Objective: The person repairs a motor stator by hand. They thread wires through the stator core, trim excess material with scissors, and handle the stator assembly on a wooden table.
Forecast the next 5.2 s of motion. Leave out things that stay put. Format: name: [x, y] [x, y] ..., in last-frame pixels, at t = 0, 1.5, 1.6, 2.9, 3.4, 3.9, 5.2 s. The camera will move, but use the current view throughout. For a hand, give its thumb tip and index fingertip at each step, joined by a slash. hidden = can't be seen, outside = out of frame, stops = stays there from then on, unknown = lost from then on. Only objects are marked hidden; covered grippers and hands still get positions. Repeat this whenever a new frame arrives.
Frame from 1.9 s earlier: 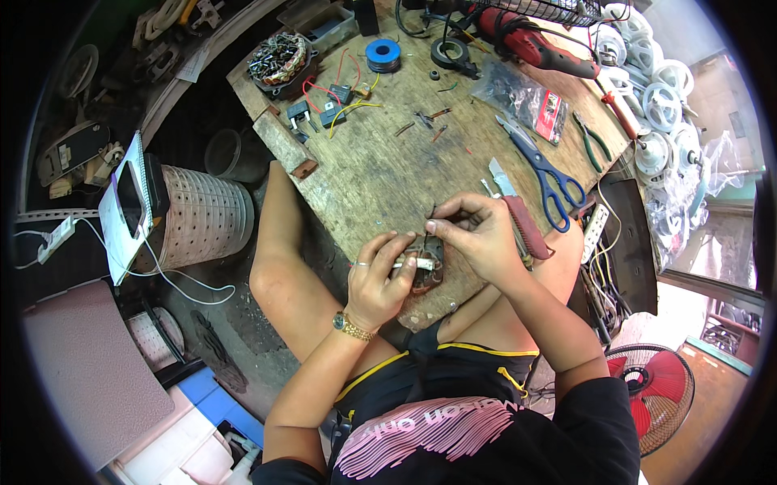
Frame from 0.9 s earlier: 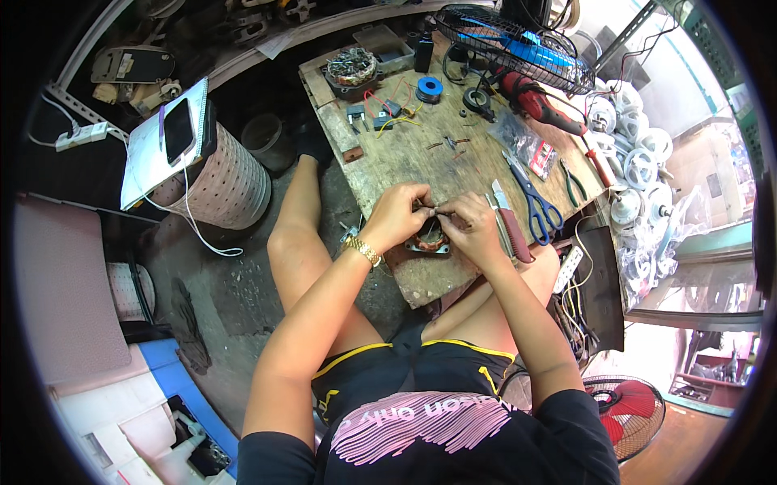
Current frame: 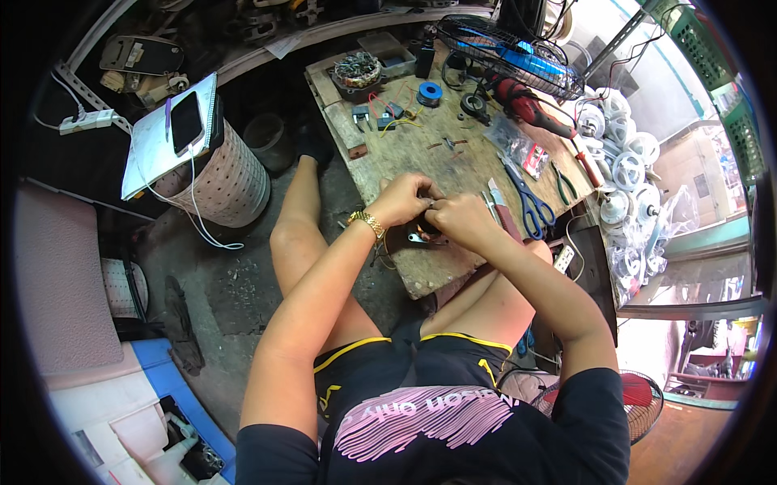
left hand: [434, 205]/[438, 201] [431, 207]/[435, 200] [432, 208]/[436, 201] [429, 206]/[428, 200] [428, 209]/[427, 201] [428, 208]/[423, 202] [238, 71]/[234, 64]
right hand: [438, 222]/[440, 221] [431, 215]/[437, 214] [431, 214]/[437, 214] [443, 182]/[449, 182] [439, 195]/[443, 196] [439, 193]/[443, 198] [471, 198]/[477, 182]

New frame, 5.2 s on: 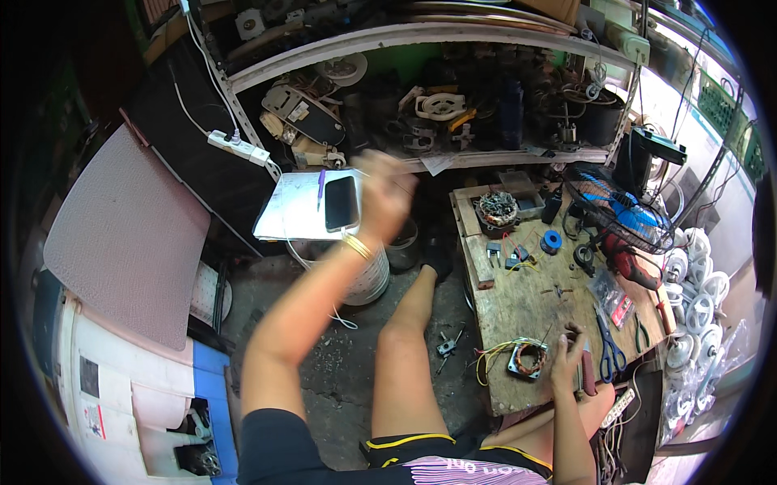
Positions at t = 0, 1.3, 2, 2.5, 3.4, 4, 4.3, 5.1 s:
motor stator with copper windings and yellow leads: [527, 359] [527, 359] [527, 359] [527, 359] [526, 354] [536, 362] [543, 366] [542, 367]
left hand: [407, 185]/[405, 177] [224, 124]/[223, 122] [233, 134]/[241, 127] [466, 295]/[476, 263] [514, 341]/[512, 328] [527, 348]/[530, 330] [537, 352]/[551, 336] [539, 354]/[542, 352]
right hand: [560, 338]/[568, 325] [592, 352]/[601, 342] [575, 367]/[585, 357] [522, 410]/[530, 402] [512, 382]/[561, 347] [514, 378]/[576, 355] [549, 391]/[567, 379] [541, 368]/[548, 365]

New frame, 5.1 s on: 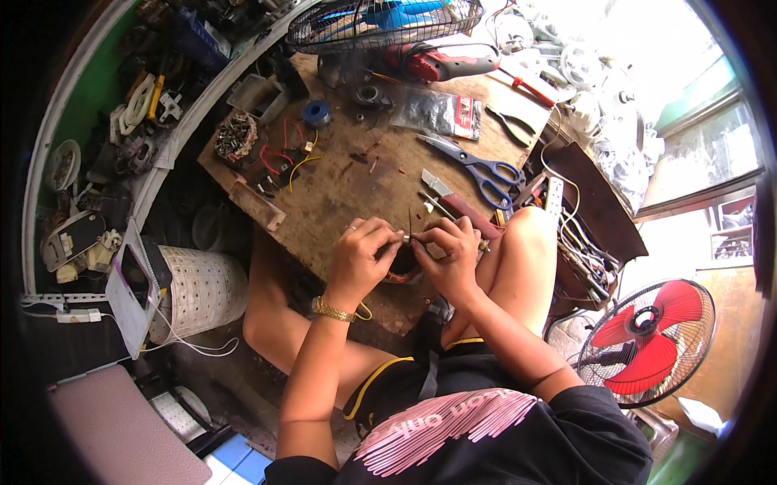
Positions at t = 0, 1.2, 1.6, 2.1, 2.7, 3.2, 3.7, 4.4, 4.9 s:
motor stator with copper windings and yellow leads: [403, 259] [400, 258] [399, 257] [389, 264] [404, 278] [391, 259] [382, 269] [394, 254] [397, 276]
thin dark insulating sleeve: hidden hidden hidden hidden [447, 206] hidden hidden hidden [422, 230]
left hand: [395, 241]/[396, 238] [388, 252]/[381, 236] [386, 251]/[378, 235] [379, 258]/[369, 238] [388, 285]/[383, 258] [386, 253]/[374, 233] [186, 288]/[176, 285] [385, 245]/[364, 220] [385, 279]/[380, 258]
right hand: [415, 248]/[419, 240] [423, 105]/[422, 107] [418, 109]/[417, 111] [416, 99]/[426, 95] [452, 192]/[448, 168] [452, 195]/[455, 197] [436, 143]/[430, 131] [477, 180]/[477, 175] [444, 191]/[443, 185]

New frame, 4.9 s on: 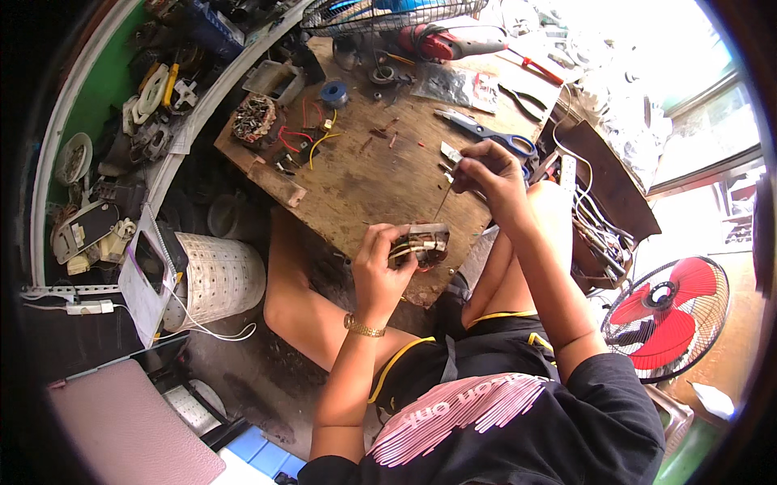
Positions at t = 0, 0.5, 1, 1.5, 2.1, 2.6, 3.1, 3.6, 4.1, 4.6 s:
thin dark insulating sleeve: [444, 199] [423, 207] [420, 204] [435, 204] [431, 206] [433, 204] stops
left hand: [409, 250]/[404, 227] [410, 259]/[404, 232] [412, 233]/[403, 211] [418, 226]/[417, 205] [422, 224]/[423, 209] [426, 220]/[422, 210] [430, 211]/[422, 213] [431, 212]/[423, 213] [431, 207]/[427, 208] [427, 216]/[424, 209]
right hand: [465, 160]/[464, 155] [428, 189]/[429, 179] [412, 192]/[413, 190] [435, 196]/[438, 195] [434, 196]/[436, 197] [432, 196]/[435, 194] [434, 195]/[427, 198] [431, 196]/[426, 198] [434, 202]/[432, 203] [438, 194]/[440, 203]

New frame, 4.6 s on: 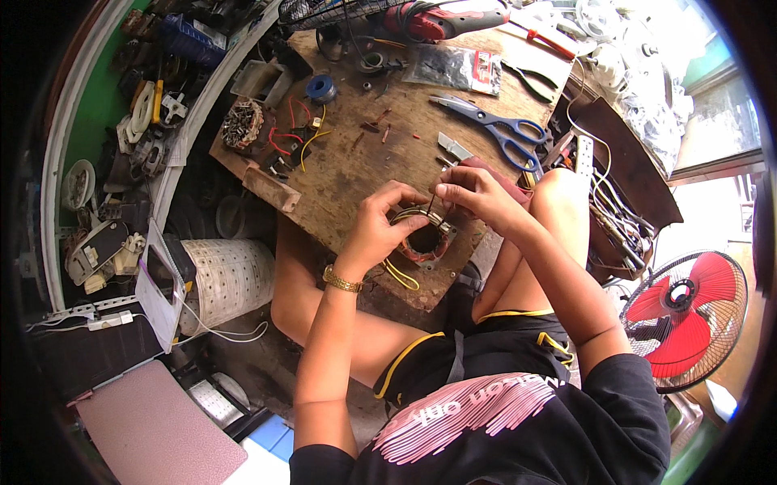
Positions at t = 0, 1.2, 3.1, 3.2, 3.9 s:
motor stator with copper windings and yellow leads: [424, 238] [423, 237] [406, 227] [403, 229] [412, 200]
thin dark insulating sleeve: [432, 200] [430, 205] [382, 190] [377, 193] hidden
left hand: [424, 217]/[420, 209] [415, 219]/[412, 210] [391, 221]/[384, 210] [388, 222]/[379, 212] [393, 188]/[386, 186]
right hand: [434, 192]/[438, 201] [431, 201]/[436, 202] [411, 207]/[405, 194] [406, 205]/[399, 193] [404, 180]/[405, 172]

